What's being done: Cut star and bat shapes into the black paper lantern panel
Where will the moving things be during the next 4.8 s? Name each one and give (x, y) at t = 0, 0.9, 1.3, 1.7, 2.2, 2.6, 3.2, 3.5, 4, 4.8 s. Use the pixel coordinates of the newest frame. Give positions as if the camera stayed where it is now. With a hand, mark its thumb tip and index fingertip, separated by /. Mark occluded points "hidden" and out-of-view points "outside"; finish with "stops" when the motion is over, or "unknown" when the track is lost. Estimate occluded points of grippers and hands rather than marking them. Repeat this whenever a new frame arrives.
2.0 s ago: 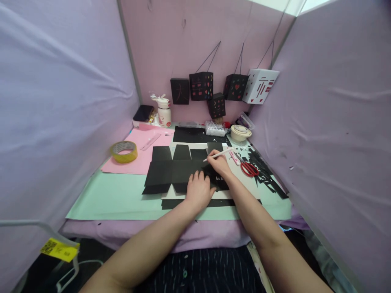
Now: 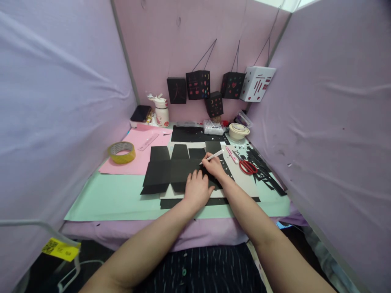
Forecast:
white craft knife: (212, 157) (212, 157) (214, 157) (221, 153) (218, 157) stops
right hand: (205, 161)/(205, 163) (205, 161)/(205, 163) (207, 158)/(207, 161) (213, 154)/(212, 156) (209, 159)/(210, 161) stops

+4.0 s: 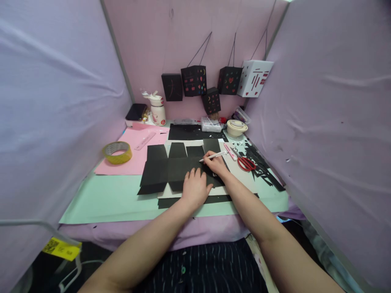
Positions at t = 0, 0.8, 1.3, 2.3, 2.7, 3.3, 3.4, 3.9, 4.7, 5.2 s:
white craft knife: (214, 155) (213, 156) (214, 155) (214, 156) (214, 155) (222, 154) (222, 154) (218, 154) stops
right hand: (205, 158)/(205, 161) (206, 157)/(205, 160) (207, 158)/(206, 161) (206, 159)/(205, 162) (207, 159)/(206, 162) (214, 152)/(213, 155) (214, 153)/(212, 155) (211, 156)/(211, 159) (209, 157)/(208, 160) (209, 158)/(208, 161)

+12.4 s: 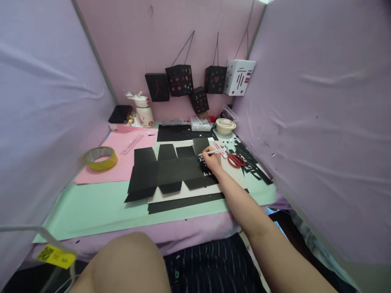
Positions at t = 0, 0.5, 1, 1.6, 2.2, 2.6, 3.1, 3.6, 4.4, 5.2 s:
right hand: (205, 152)/(204, 155) (204, 152)/(203, 155) (204, 152)/(204, 156) (205, 152)/(205, 152) (200, 158)/(200, 160) (202, 158)/(200, 160) (202, 160)/(200, 162) stops

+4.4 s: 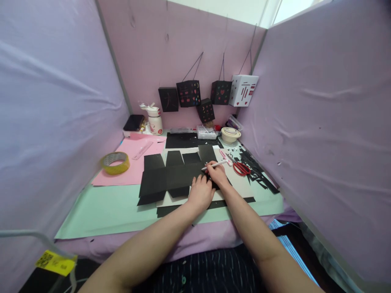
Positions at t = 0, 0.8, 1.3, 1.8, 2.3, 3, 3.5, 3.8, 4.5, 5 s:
white craft knife: (214, 165) (214, 165) (214, 166) (214, 165) (214, 165) (215, 165) (215, 166) (214, 166) (216, 165) (222, 164)

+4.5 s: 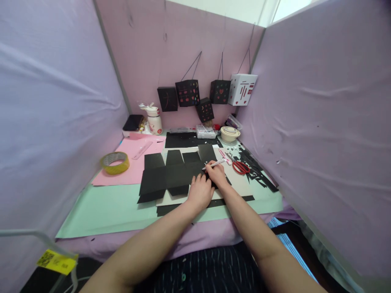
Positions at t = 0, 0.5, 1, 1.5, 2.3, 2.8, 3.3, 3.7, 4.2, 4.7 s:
white craft knife: (215, 164) (221, 163) (224, 163) (209, 160) (208, 162) stops
right hand: (208, 166)/(206, 170) (214, 162)/(210, 164) (214, 160)/(211, 162) (204, 162)/(204, 165) stops

